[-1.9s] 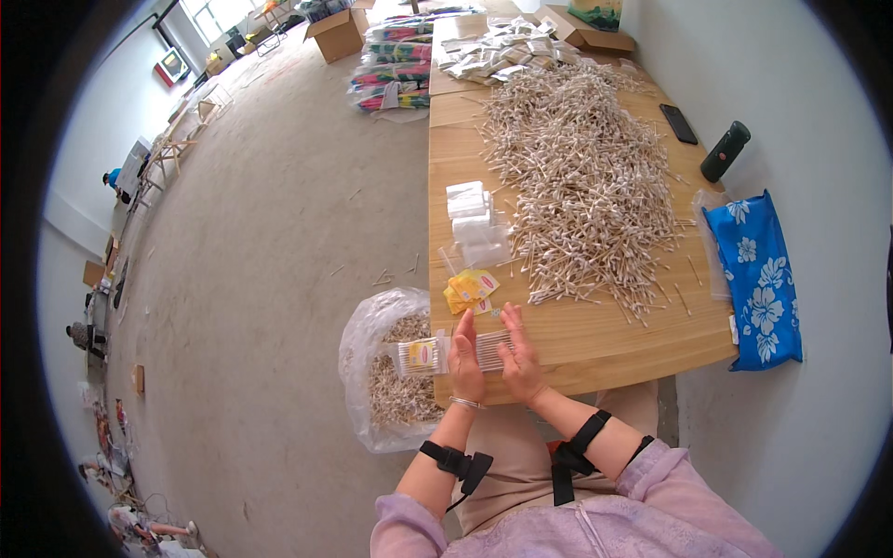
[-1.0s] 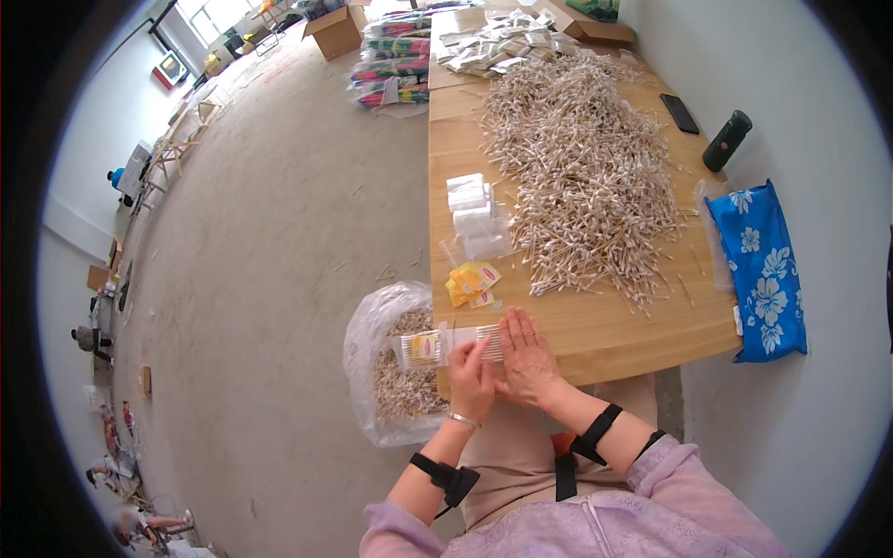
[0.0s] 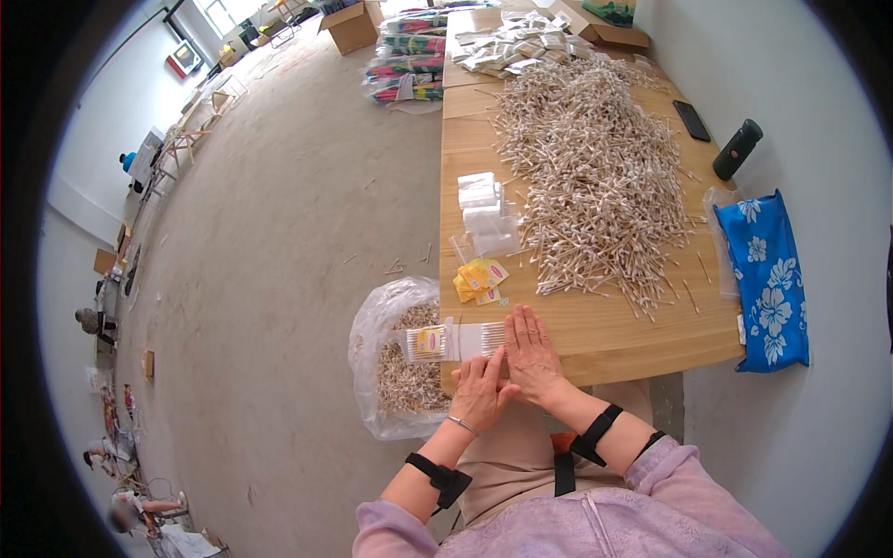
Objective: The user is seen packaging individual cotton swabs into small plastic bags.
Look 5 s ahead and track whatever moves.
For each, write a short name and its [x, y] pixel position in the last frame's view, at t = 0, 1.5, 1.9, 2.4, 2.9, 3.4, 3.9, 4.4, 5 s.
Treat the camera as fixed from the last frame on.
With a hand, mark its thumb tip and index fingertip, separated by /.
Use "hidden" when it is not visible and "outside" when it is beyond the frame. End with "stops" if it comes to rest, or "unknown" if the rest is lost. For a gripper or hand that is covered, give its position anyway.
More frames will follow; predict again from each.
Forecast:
bunch of cotton swabs: [494, 336] [495, 337] [495, 338] [499, 339] [492, 343] [495, 341] [484, 344] [476, 344] [471, 344]
left hand: [519, 388]/[499, 347] [515, 366]/[496, 331] [503, 362]/[493, 326] [497, 358]/[489, 325] [483, 336]/[471, 313] [479, 327]/[482, 315] [461, 330]/[465, 312] [457, 326]/[458, 305] [447, 330]/[441, 307]

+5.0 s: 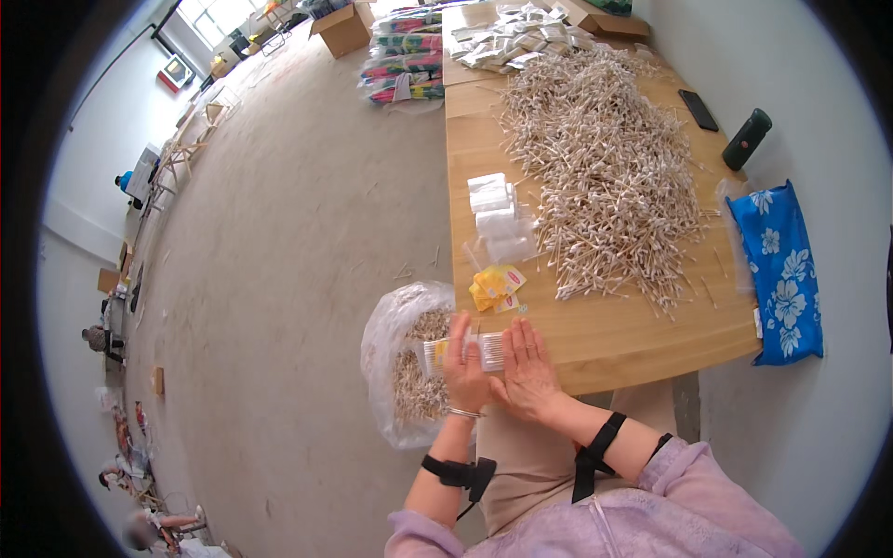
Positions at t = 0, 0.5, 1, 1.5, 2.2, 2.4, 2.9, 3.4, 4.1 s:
bunch of cotton swabs: [491, 352] [486, 353] [475, 351] [472, 352] [481, 353] [469, 355] [454, 350] hidden hidden
left hand: [467, 340]/[458, 316] [432, 337]/[439, 327] [429, 339]/[440, 329] [433, 339]/[444, 329] [421, 337]/[433, 322] [428, 337]/[441, 321] [428, 337]/[437, 324] [535, 329]/[530, 302] [574, 310]/[575, 288]
right hand: [493, 381]/[510, 330] [482, 382]/[504, 329] [474, 386]/[492, 332] [467, 387]/[486, 333] [490, 342]/[496, 306] [476, 345]/[479, 311] [457, 348]/[454, 317] [599, 310]/[606, 299] [615, 309]/[622, 289]

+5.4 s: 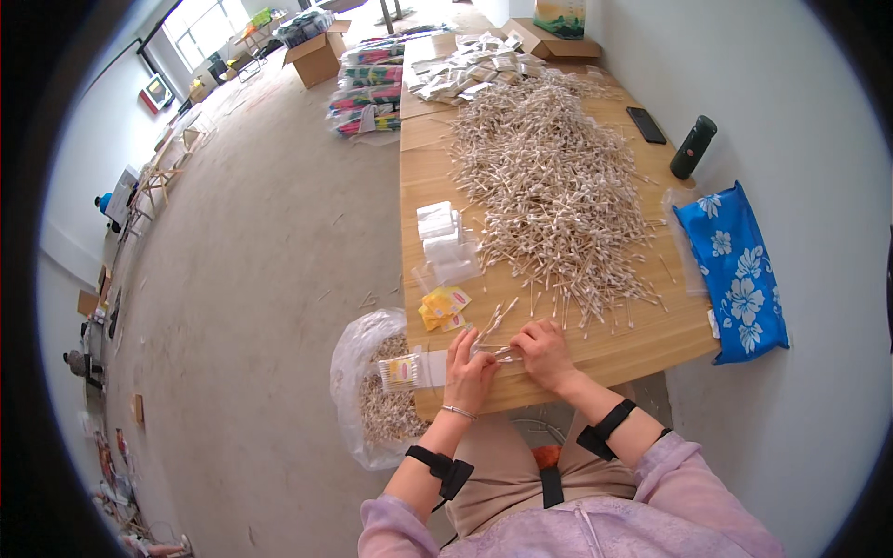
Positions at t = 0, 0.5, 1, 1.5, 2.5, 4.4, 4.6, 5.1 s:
left hand: [496, 365]/[490, 358] [494, 366]/[477, 339] [499, 363]/[491, 344] [499, 359]/[485, 330] [480, 372]/[468, 366] [497, 371]/[488, 345] stops
right hand: [518, 348]/[515, 346] [500, 323]/[495, 317] [544, 320]/[542, 317] [509, 337]/[504, 330] [504, 366]/[508, 324] [530, 328]/[529, 324] [520, 343]/[521, 339] [527, 339]/[523, 334]

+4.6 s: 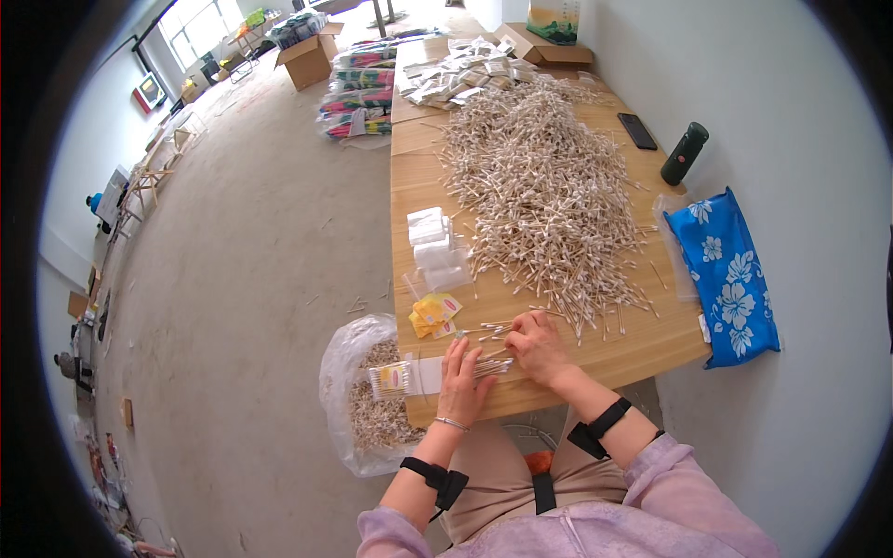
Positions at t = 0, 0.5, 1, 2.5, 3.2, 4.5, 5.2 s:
left hand: [491, 378]/[480, 352] [489, 378]/[479, 355] [490, 377]/[482, 357] [491, 371]/[478, 350] [494, 377]/[490, 364] [469, 358]/[469, 351] [362, 426]/[338, 417]
right hand: [512, 349]/[512, 345] [518, 345]/[514, 340] [539, 327]/[538, 324] [501, 347]/[504, 346] [507, 327]/[508, 324] [470, 361]/[465, 354] [517, 346]/[511, 338]

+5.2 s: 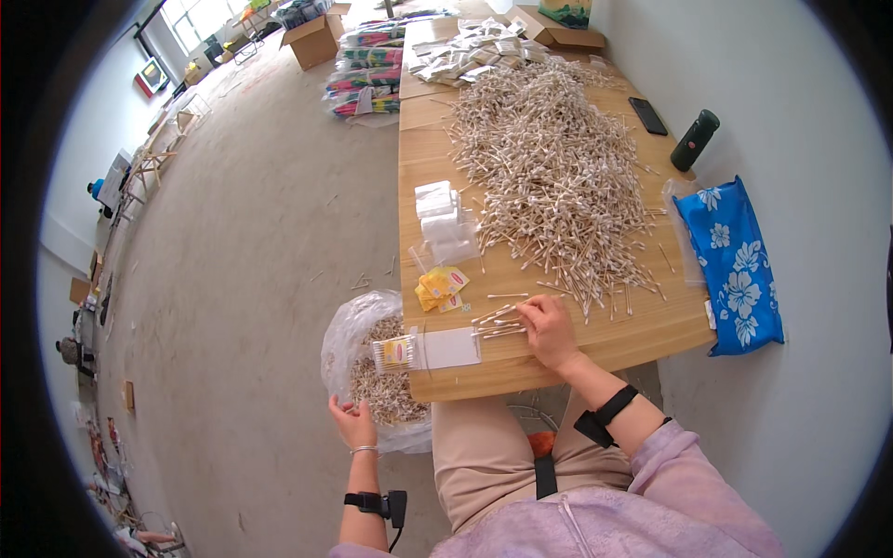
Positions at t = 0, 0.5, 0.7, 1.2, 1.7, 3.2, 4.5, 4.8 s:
left hand: [363, 402]/[339, 393] [452, 372]/[447, 349] [481, 363]/[476, 339] [495, 355]/[483, 322] [498, 356]/[472, 316] [493, 358]/[478, 334] [486, 354]/[484, 351] [481, 355]/[480, 351]
right hand: [523, 323]/[518, 314] [515, 365]/[511, 336] [525, 350]/[523, 323] [528, 338]/[518, 315] [520, 321]/[520, 316] [520, 345]/[520, 340] [521, 327]/[520, 311] [522, 333]/[517, 324]

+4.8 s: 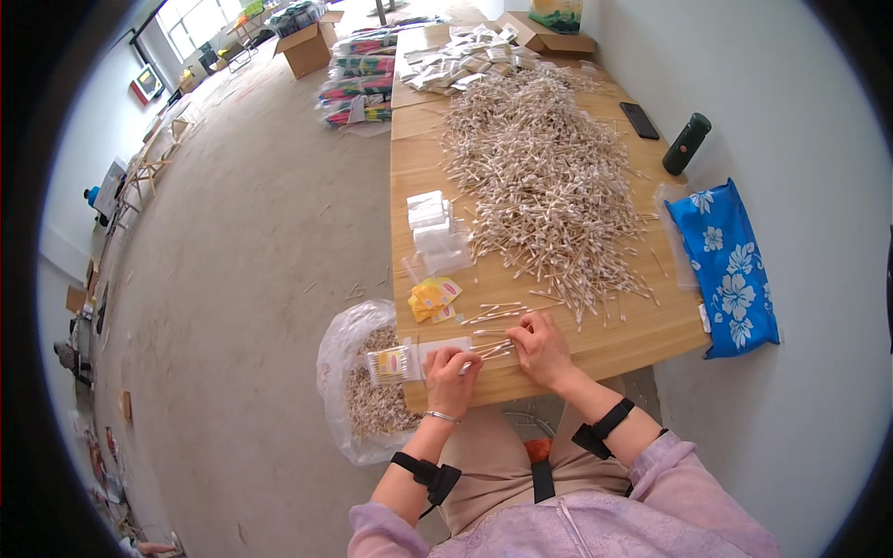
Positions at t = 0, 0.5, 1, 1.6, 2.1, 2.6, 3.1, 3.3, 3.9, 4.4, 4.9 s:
small bunch of cotton swabs: [491, 349] [484, 348] [491, 346] [492, 345] [488, 350] [489, 345] [493, 342] [493, 340] [500, 333] [489, 338] [483, 357]
left hand: [476, 364]/[475, 360] [378, 424]/[375, 421] [465, 371]/[448, 338] [488, 356]/[478, 334] [477, 333]/[478, 334] [489, 361]/[469, 330] [496, 353]/[484, 326] [495, 351]/[486, 331] [498, 345]/[483, 316] [500, 352]/[477, 318] [471, 358]/[463, 321]
right hand: [516, 341]/[510, 333] [507, 344]/[498, 337] [515, 331]/[515, 328] [519, 326]/[520, 323] [494, 351]/[498, 348] [520, 328]/[518, 321] [524, 312]/[524, 307] [531, 310]/[533, 308] [533, 316]/[527, 309] [506, 325]/[500, 321] [489, 388]/[493, 342]

